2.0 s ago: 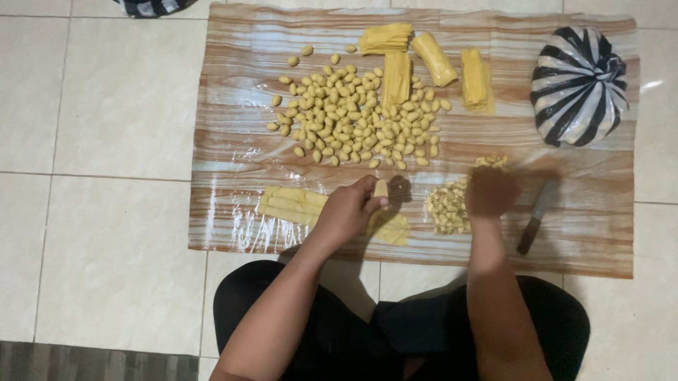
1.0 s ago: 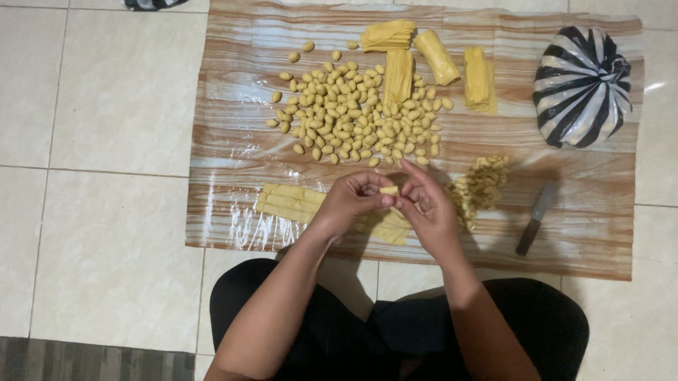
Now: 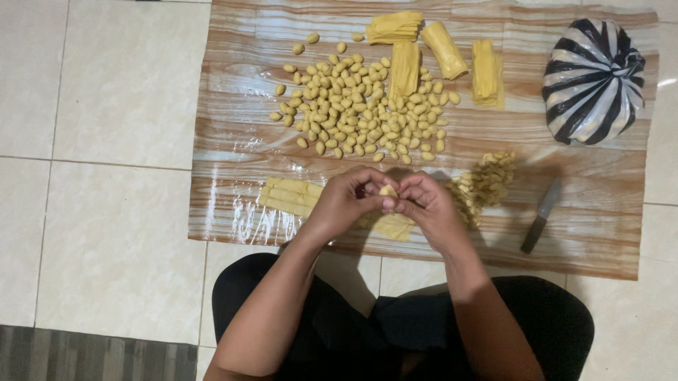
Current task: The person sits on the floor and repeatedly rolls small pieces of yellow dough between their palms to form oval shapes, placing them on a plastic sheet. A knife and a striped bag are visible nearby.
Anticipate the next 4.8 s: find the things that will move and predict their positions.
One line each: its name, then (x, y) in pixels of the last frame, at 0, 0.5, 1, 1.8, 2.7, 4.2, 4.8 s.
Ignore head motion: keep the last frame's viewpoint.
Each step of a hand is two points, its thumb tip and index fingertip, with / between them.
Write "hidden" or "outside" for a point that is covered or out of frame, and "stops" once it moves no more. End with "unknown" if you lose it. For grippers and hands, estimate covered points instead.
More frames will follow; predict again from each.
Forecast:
small yellow dough piece: (388, 192) (384, 188) (387, 186) (390, 215) hidden hidden hidden
small yellow dough piece: hidden hidden hidden hidden (381, 181) (397, 196) (394, 204)
left hand: (394, 204)/(394, 189) (385, 189)/(377, 167) (385, 188)/(377, 168) (389, 219)/(389, 211) (388, 187)/(379, 188) (394, 197)/(398, 188) (392, 204)/(398, 197)
right hand: (392, 203)/(393, 191) (394, 202)/(397, 192) (394, 202)/(399, 193) (390, 223)/(396, 217) (453, 186)/(453, 182) (391, 204)/(393, 188) (401, 202)/(403, 200)

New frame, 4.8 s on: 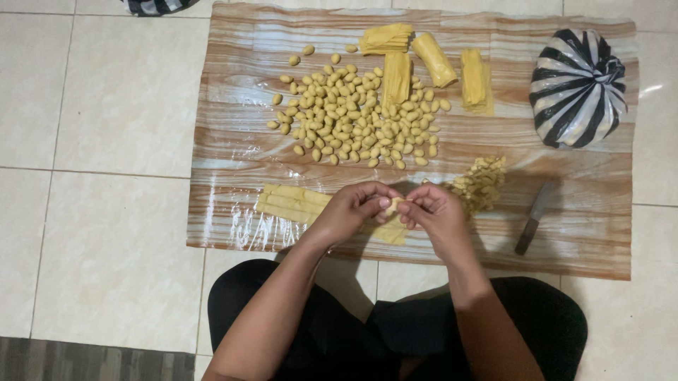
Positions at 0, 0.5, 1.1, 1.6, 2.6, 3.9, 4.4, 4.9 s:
small yellow dough piece: (394, 205) (393, 203) (393, 207) (394, 141) hidden hidden hidden hidden
yellow dough strip: hidden hidden hidden hidden hidden hidden (432, 218) (413, 212)
left hand: (392, 205)/(398, 198) (394, 194)/(400, 191) (390, 202)/(397, 190) (206, 152)/(217, 136) (244, 139)/(253, 132) unknown
right hand: (401, 204)/(403, 201) (394, 209)/(406, 202) (399, 210)/(397, 191) (395, 139)/(398, 131) (354, 199)/(355, 186) (425, 190)/(424, 189) (433, 193)/(435, 187) (414, 221)/(429, 194)

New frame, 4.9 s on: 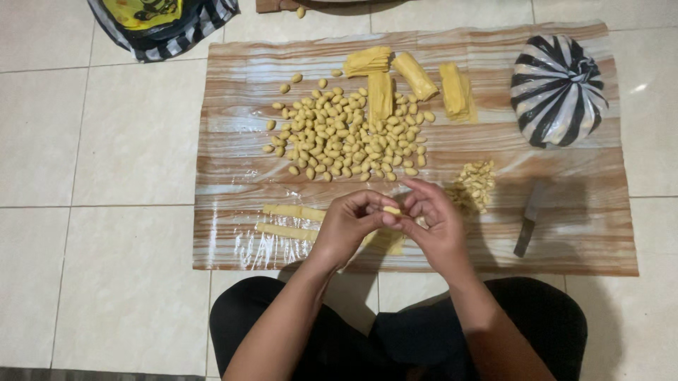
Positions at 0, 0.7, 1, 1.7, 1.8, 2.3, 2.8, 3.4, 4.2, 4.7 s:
yellow dough strip: (391, 212) (390, 223) (386, 220) (387, 223) (386, 221) (382, 230) hidden hidden hidden hidden
small yellow dough piece: hidden hidden hidden hidden hidden hidden hidden (358, 205) (375, 217) (377, 220)
left hand: (394, 218)/(395, 207) (388, 225)/(386, 218) (387, 229)/(392, 212) (386, 226)/(391, 216) (389, 229)/(394, 214) (381, 222)/(379, 213) (420, 220)/(426, 197) (366, 210)/(368, 208) (380, 222)/(382, 210) (375, 219)/(374, 218)
right hand: (394, 220)/(404, 193) (387, 230)/(392, 222) (393, 226)/(394, 207) (393, 227)/(395, 218) (392, 226)/(394, 213) (386, 234)/(384, 221) (422, 223)/(424, 221) (405, 210)/(404, 204) (375, 223)/(376, 204) (379, 226)/(381, 219)

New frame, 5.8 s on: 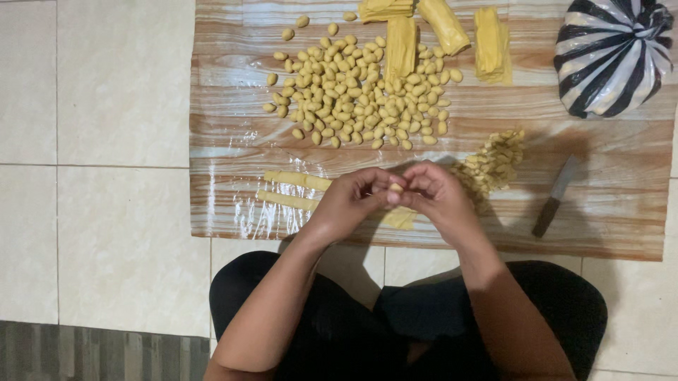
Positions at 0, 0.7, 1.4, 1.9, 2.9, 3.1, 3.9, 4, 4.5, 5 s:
yellow dough strip: hidden hidden (408, 202) (412, 174) (399, 175) (398, 187) (400, 183) (398, 191) (402, 196) (388, 195)
left hand: (398, 193)/(403, 182) (392, 185)/(390, 182) (419, 194)/(417, 187) (417, 175)/(424, 164) (401, 188)/(398, 169) (400, 191)/(403, 181) (400, 192)/(403, 173) (393, 187)/(394, 163) (395, 192)/(396, 187) (396, 196)/(399, 181)
right hand: (396, 194)/(395, 182) (399, 197)/(398, 187) (418, 199)/(419, 194) (512, 134)/(515, 133) (398, 187)/(406, 168) (395, 194)/(399, 170) (404, 192)/(405, 169) (401, 199)/(399, 172) (400, 201)/(402, 191) (407, 189)/(405, 184)

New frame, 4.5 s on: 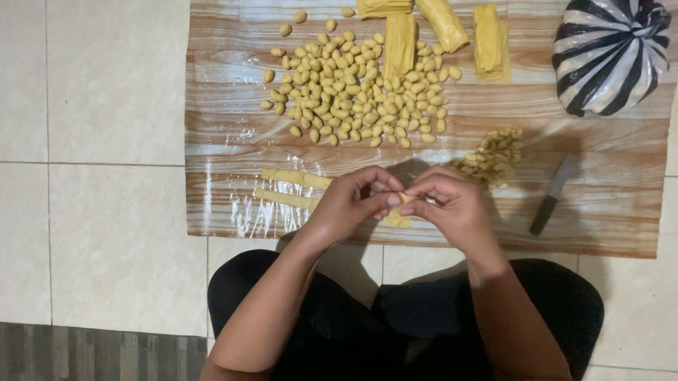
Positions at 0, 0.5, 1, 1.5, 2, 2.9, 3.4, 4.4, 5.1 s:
yellow dough strip: (405, 199) (390, 197) hidden hidden hidden hidden hidden hidden hidden
small yellow dough piece: hidden hidden (389, 168) (401, 180) (392, 186) (392, 183) (385, 195) hidden hidden
yellow dough strip: hidden hidden hidden hidden hidden hidden hidden (402, 202) (393, 179)
left hand: (397, 195)/(399, 189) (398, 199)/(401, 183) (394, 180)/(389, 169) (401, 190)/(394, 174) (394, 192)/(400, 182) (394, 190)/(397, 171) (388, 184)/(384, 174) (409, 205)/(401, 198) (395, 191)/(387, 175)
right hand: (402, 204)/(405, 194) (409, 191)/(407, 185) (463, 146)/(465, 140) (409, 163)/(414, 156) (395, 193)/(395, 167) (398, 193)/(399, 169) (391, 204)/(391, 179) (452, 143)/(468, 131) (409, 158)/(413, 150)

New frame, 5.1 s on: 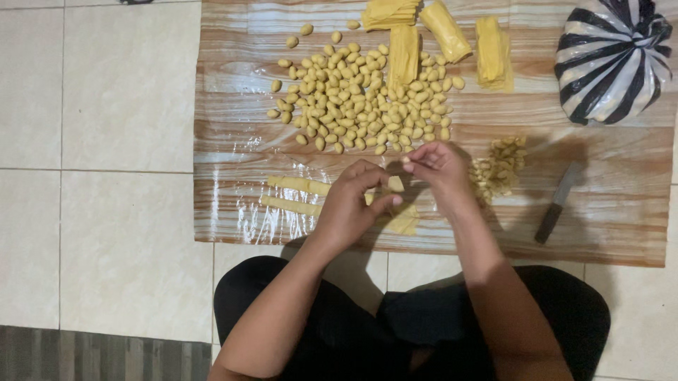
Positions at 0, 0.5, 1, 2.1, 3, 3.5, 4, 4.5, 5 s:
yellow dough strip: (395, 184) (391, 188) (387, 194) (385, 193) (403, 206) (383, 182) (395, 196) (397, 194) (392, 201)
left hand: (398, 196)/(389, 180) (392, 190)/(392, 181) (390, 197)/(382, 188) (394, 196)/(390, 190) (406, 217)/(401, 205) (388, 181)/(380, 162) (391, 190)/(398, 181) (395, 199)/(397, 190) (390, 193)/(386, 177)
right hand: (412, 164)/(416, 156) (388, 191)/(393, 165) (394, 197)/(393, 186) (392, 199)/(395, 195) (452, 158)/(456, 154) (396, 188)/(397, 176) (395, 201)/(400, 189) (401, 198)/(404, 189) (392, 207)/(395, 190)

